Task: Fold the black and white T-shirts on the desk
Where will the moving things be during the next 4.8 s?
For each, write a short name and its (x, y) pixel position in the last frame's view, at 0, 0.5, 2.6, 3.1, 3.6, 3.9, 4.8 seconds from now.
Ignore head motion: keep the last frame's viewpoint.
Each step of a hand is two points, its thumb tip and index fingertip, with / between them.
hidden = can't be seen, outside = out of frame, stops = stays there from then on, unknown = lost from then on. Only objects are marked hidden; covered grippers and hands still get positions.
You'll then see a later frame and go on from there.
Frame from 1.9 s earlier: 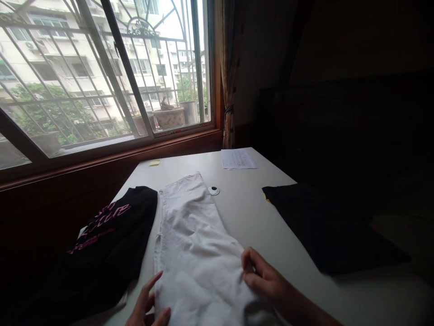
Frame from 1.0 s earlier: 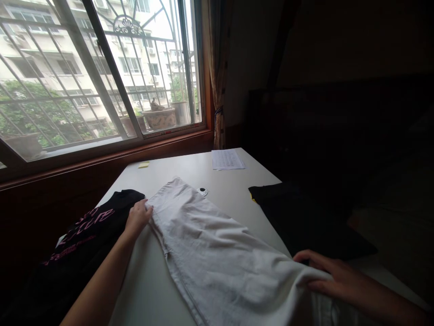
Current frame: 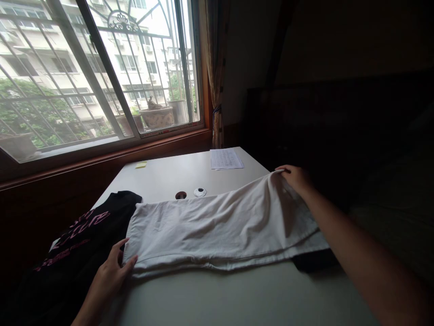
white T-shirt: (224, 230) (220, 231) (219, 238) (221, 240) (218, 241) (220, 243) (221, 245)
left hand: (135, 252)/(127, 240) (134, 254)/(127, 244) (139, 306)/(145, 289) (130, 316)/(134, 308) (126, 316)/(132, 297) (122, 316)/(127, 303) (126, 324)/(130, 316)
right hand: (280, 172)/(276, 171) (275, 188)/(278, 193) (317, 222)/(315, 212) (323, 222)/(323, 212) (305, 218)/(303, 215) (238, 277)/(234, 267) (251, 279)/(245, 284)

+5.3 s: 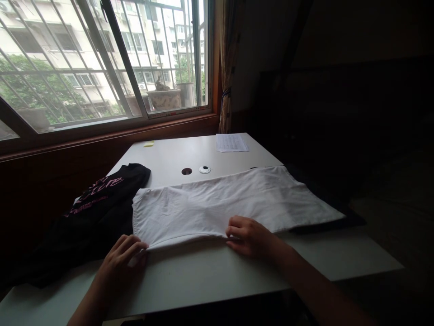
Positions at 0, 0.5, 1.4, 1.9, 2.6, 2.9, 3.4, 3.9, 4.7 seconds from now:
left hand: (145, 253)/(149, 249) (136, 238)/(137, 236) (133, 201)/(132, 193) (176, 211)/(173, 198) (169, 207)/(164, 196) (168, 208)/(163, 195) unknown
right hand: (232, 243)/(230, 239) (236, 245)/(253, 246) (236, 244)/(253, 246) (233, 243)/(247, 247) (207, 196)/(206, 184) (220, 185)/(222, 175) (222, 185)/(223, 177) stops

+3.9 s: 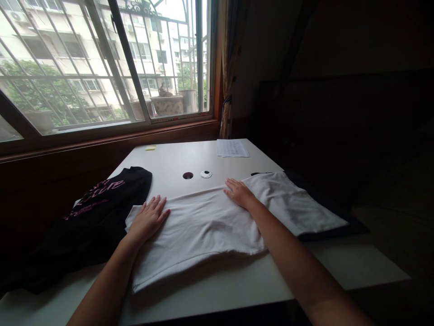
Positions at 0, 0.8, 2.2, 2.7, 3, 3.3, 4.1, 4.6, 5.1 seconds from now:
left hand: (168, 211)/(165, 199) (152, 209)/(151, 198) (138, 210)/(133, 215) (137, 209)/(133, 214) (135, 208)/(131, 213) (132, 207)/(128, 212) (129, 200)/(128, 207) (141, 205)/(133, 200) (130, 202)/(116, 189)
right hand: (225, 190)/(224, 182) (225, 190)/(225, 182) (191, 222)/(191, 220) (156, 285)/(162, 279) (157, 290)/(164, 286) (155, 293)/(162, 291) (168, 253)/(173, 253) (172, 246)/(176, 247) (158, 280)/(156, 276)

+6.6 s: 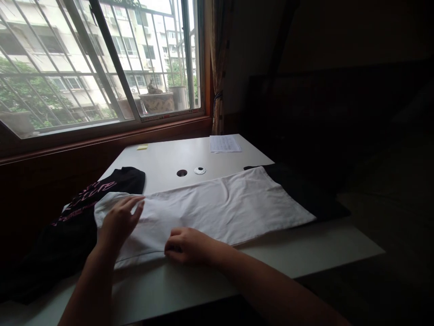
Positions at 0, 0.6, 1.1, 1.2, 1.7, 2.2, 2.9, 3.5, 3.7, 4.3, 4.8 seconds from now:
left hand: (143, 205)/(145, 198) (164, 214)/(164, 201) (155, 209)/(154, 199) (156, 210)/(154, 199) (156, 210)/(154, 198) (161, 214)/(164, 202) (178, 261)/(189, 240) (173, 251)/(184, 245) (175, 251)/(183, 247) (174, 252)/(183, 248) (173, 251)/(178, 251)
right hand: (168, 257)/(166, 256) (188, 217)/(187, 203) (226, 183)/(228, 174) (233, 181)/(235, 173) (255, 175)/(259, 169) (273, 190)/(279, 182) (284, 192)/(281, 185) (290, 194)/(291, 188) (297, 200)/(299, 198) (306, 211)/(306, 201) (309, 202)/(308, 194)

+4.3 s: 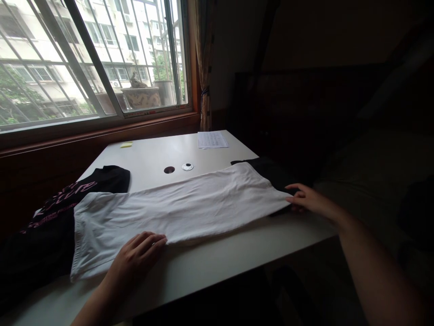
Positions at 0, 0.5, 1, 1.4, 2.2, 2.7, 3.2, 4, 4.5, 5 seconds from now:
left hand: (160, 248)/(169, 243) (159, 247)/(165, 247) (156, 250)/(161, 254) (159, 249)/(166, 246) (159, 247)/(163, 250) (160, 246)/(166, 243) (160, 246)/(169, 236) (158, 243)/(163, 224) (145, 237)/(143, 218) (146, 234)/(143, 217)
right hand: (284, 199)/(285, 190) (286, 191)/(286, 184) (285, 197)/(283, 194) (279, 187)/(282, 182) (259, 178)/(258, 168) (261, 176)/(259, 167) (278, 194)/(274, 180) (242, 194)/(237, 184) (238, 181)/(238, 171) (244, 177)/(245, 168)

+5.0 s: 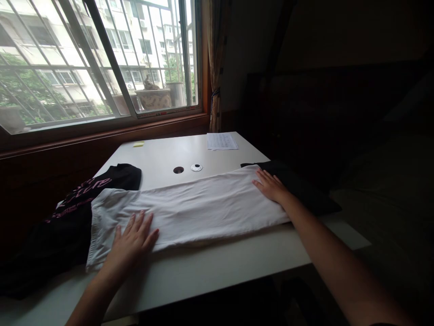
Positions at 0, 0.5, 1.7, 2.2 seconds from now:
left hand: (155, 232)/(153, 215) (178, 200)/(174, 189) (163, 195)/(162, 186) (163, 199)/(162, 189)
right hand: (254, 180)/(255, 171) (254, 181)/(256, 172) (266, 181)/(272, 186) (273, 164)/(274, 161)

